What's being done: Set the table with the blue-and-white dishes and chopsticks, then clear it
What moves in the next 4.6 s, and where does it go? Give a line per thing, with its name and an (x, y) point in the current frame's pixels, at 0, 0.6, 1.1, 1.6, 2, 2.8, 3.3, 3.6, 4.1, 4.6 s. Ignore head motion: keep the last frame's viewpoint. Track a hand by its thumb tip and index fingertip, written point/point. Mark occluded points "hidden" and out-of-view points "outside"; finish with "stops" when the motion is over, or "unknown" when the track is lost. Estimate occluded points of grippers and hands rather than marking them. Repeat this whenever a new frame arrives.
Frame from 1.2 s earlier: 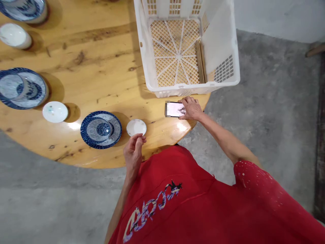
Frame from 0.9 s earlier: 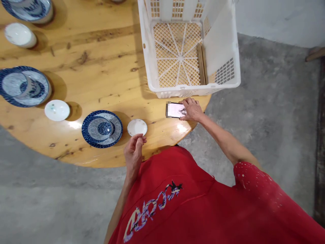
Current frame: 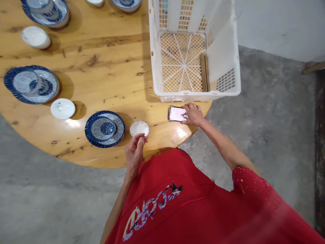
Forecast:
left hand: (142, 138)/(145, 136) (143, 139)/(145, 137) (141, 141)/(143, 139) (143, 146)/(147, 144) (140, 155)/(143, 152) (58, 228)/(75, 210) (37, 241)/(57, 222) (9, 228)/(33, 211) outside outside
right hand: (182, 122)/(182, 107) (182, 121)/(183, 106) (179, 123)/(180, 113) (176, 130)/(171, 130) (165, 142)/(165, 146) (127, 162)/(131, 161) (111, 172)/(121, 173) (72, 185)/(83, 185) (28, 167)/(38, 170) (32, 158)/(38, 160)

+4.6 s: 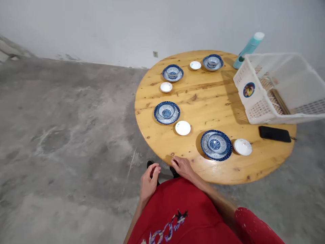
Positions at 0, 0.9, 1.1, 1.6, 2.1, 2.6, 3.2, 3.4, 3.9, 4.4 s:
left hand: (158, 169)/(159, 166) (129, 152)/(134, 151) (130, 150)/(135, 149) (131, 148)/(136, 148) (110, 148)/(116, 148) (98, 137)/(105, 139) (92, 97)/(97, 102) (97, 90)/(101, 95) (97, 65)/(102, 70) (115, 62)/(119, 68)
right hand: (173, 161)/(172, 164) (147, 159)/(148, 160) (145, 158)/(148, 160) (148, 156)/(150, 157) (132, 152)/(134, 153) (119, 141)/(122, 143) (110, 102)/(112, 105) (113, 97)/(114, 100) (109, 79)/(111, 82) (119, 76)/(120, 79)

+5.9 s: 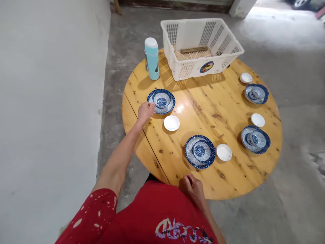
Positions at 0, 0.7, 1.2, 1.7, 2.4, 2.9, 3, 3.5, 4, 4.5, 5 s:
small blue-and-white bowl: (161, 101) (185, 128) (203, 149) (199, 148) (199, 149) (198, 151) (198, 154) (200, 170) (202, 198) (217, 217) outside
right hand: (186, 177)/(184, 182) (194, 165)/(190, 168) (216, 156)/(213, 154) (212, 157)/(215, 152) (211, 156)/(213, 153) (209, 160)/(207, 158) (210, 163)/(208, 159) (215, 179)/(212, 174) (216, 214)/(211, 208) (233, 240)/(226, 228) outside

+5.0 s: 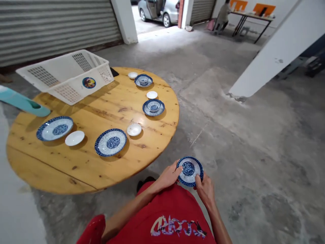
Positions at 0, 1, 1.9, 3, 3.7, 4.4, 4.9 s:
small blue-and-white bowl: (189, 171) (166, 114) (152, 104) (154, 104) (187, 103) (201, 88) (180, 77)
left hand: (181, 166)/(184, 163) (159, 114)/(159, 115) (147, 105)/(144, 105) (150, 103)/(150, 105) (183, 101)/(181, 103) (198, 86)/(196, 88) (178, 76)/(175, 79)
right hand: (196, 174)/(194, 173) (172, 111)/(172, 115) (158, 102)/(156, 99) (159, 103)/(157, 104) (191, 102)/(189, 104) (204, 87)/(201, 91) (182, 76)/(182, 79)

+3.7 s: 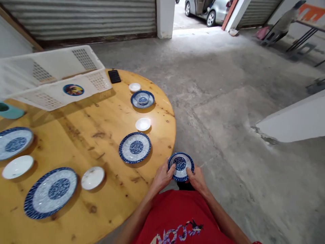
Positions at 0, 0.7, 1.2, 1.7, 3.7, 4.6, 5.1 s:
small blue-and-white bowl: (181, 166) (213, 144) (189, 115) (158, 97) (147, 95) (168, 96) (170, 80)
left hand: (175, 165)/(174, 160) (209, 142)/(206, 139) (185, 114)/(182, 114) (154, 98)/(155, 101) (144, 94)/(139, 98) (165, 96)/(160, 99) (168, 79)/(165, 83)
right hand: (187, 168)/(185, 165) (218, 144)/(214, 144) (193, 114)/(191, 116) (162, 95)/(162, 97) (152, 91)/(146, 94) (172, 94)/(166, 95) (174, 78)/(169, 79)

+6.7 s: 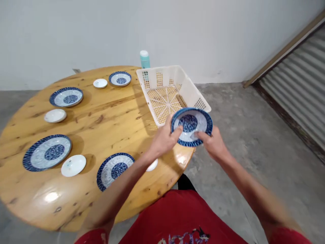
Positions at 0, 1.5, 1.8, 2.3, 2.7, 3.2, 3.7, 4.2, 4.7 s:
small blue-and-white bowl: (191, 126) (155, 86) (153, 86) (151, 86) (152, 85) stops
left hand: (182, 127)/(179, 116) (154, 87)/(152, 89) (152, 88)/(151, 89) (150, 88)/(150, 90) (153, 86)/(151, 89) (150, 84)/(151, 85) (105, 138)/(107, 139) outside outside
right hand: (196, 132)/(193, 127) (159, 89)/(158, 88) (157, 89)/(156, 88) (154, 90)/(153, 89) (155, 84)/(156, 88) (169, 85)/(169, 87) unknown

